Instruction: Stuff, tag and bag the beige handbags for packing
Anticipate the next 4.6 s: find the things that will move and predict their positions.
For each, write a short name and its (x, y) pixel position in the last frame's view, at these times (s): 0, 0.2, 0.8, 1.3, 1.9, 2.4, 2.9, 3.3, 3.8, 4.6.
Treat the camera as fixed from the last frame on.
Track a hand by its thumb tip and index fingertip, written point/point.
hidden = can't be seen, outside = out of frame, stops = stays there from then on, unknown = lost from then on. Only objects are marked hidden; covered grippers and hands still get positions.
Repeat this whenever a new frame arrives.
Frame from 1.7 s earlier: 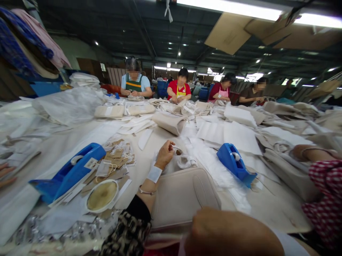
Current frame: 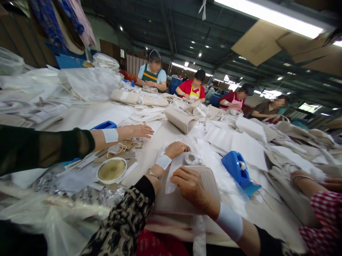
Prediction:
beige handbag: (187, 191) (187, 191) (187, 191) (184, 186) (184, 188) (182, 189) (183, 188) (179, 193) (180, 192) (179, 188)
translucent wrapping strip: (174, 173) (176, 176) (181, 174) (183, 177) (184, 200) (183, 216) (180, 228) (181, 189) (182, 176) (184, 169)
left hand: (184, 149)/(187, 153) (184, 151)/(187, 154) (184, 145)/(190, 148) (178, 193)/(190, 189) (180, 196)/(190, 189) (182, 201)/(190, 190) (183, 200)/(190, 188) (175, 192)/(188, 185) (179, 192)/(183, 168) (181, 194)/(188, 188)
right hand: (177, 178)/(173, 185) (179, 191)/(175, 197) (178, 215)/(178, 208) (194, 228)/(185, 209) outside/(201, 251) outside outside (188, 183)/(186, 189) (188, 175)/(185, 180) (188, 175)/(184, 176)

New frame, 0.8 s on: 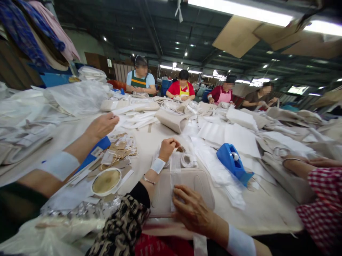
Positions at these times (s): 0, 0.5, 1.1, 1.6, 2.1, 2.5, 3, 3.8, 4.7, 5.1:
beige handbag: (181, 186) (179, 185) (179, 188) (178, 188) (179, 187) (174, 194) (176, 192) (175, 189) (178, 189) (180, 185)
translucent wrapping strip: (175, 174) (177, 177) (179, 200) (180, 216) (176, 228) (175, 189) (175, 177) (178, 169) (180, 175) (180, 174)
left hand: (175, 146)/(182, 148) (173, 194)/(185, 188) (176, 196)/(185, 189) (178, 201)/(185, 189) (179, 200)/(185, 187) (170, 193)/(182, 185) (174, 193)/(175, 169) (177, 194)/(183, 187) stops
right hand: (175, 215)/(174, 208) (191, 226)/(181, 209) (212, 251)/(200, 247) outside outside (180, 182)/(179, 189) (182, 175)/(179, 180) (183, 175)/(179, 176) unknown

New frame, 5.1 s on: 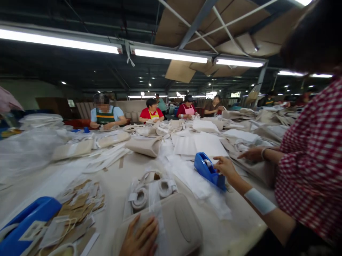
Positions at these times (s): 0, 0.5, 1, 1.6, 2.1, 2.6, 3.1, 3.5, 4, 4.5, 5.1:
beige handbag: (160, 226) (159, 230) (157, 237) (159, 241) (159, 242) (160, 239) (157, 242) (158, 239) (158, 235) (168, 238) (181, 208)
translucent wrapping strip: (157, 212) (157, 213) (155, 224) (158, 240) (160, 242) (162, 239) (159, 244) (159, 239) (157, 230) (159, 236) hidden
left hand: (154, 241)/(160, 232) (153, 243)/(162, 230) (154, 246)/(159, 233) (154, 247)/(157, 235) (154, 245)/(160, 231) (155, 245)/(161, 231) (155, 247)/(161, 230) (155, 248)/(163, 231) (132, 221)/(125, 209) (143, 214)/(143, 196) (175, 192)/(185, 180)
right hand: (213, 165)/(213, 159) (229, 186)/(229, 189) (231, 193)/(236, 197) (159, 214)/(156, 220) (153, 215)/(153, 214) (148, 209)/(147, 208) (158, 211)/(152, 213) (154, 204)/(149, 197) (177, 196)/(181, 188) (191, 220)/(190, 204) (187, 204)/(187, 190)

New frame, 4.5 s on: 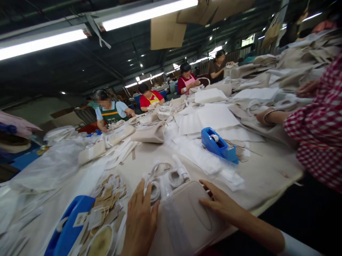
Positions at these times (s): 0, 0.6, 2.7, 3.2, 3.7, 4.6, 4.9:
beige handbag: (181, 215) (189, 189) hidden hidden (161, 180) (190, 198) (196, 193)
white foam strip: hidden hidden (115, 155) (120, 154) (115, 157) (198, 167) (217, 180)
left hand: (154, 201)/(151, 185) (182, 175)/(189, 163) unknown
right hand: (200, 199)/(200, 182) (194, 185)/(196, 169) (139, 160)/(135, 161) (116, 165)/(115, 161) (126, 148)/(118, 152) (204, 178)/(200, 164) (208, 179)/(197, 172)

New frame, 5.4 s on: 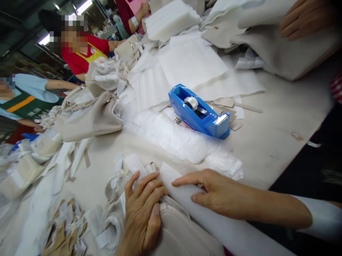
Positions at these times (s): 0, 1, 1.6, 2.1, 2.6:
beige handbag: (171, 231) (171, 248) (172, 248) (170, 255) (163, 236)
white foam strip: (206, 212) (206, 231) (188, 217) (173, 234) hidden
left hand: (154, 201)/(170, 196) (166, 201)/(177, 179) (166, 213)/(171, 211) (171, 222)/(173, 211) (175, 224)/(178, 215)
right hand: (197, 197)/(172, 183) (213, 198)/(186, 197) (207, 222)/(205, 219) (198, 225)/(185, 219) (196, 216)/(189, 211)

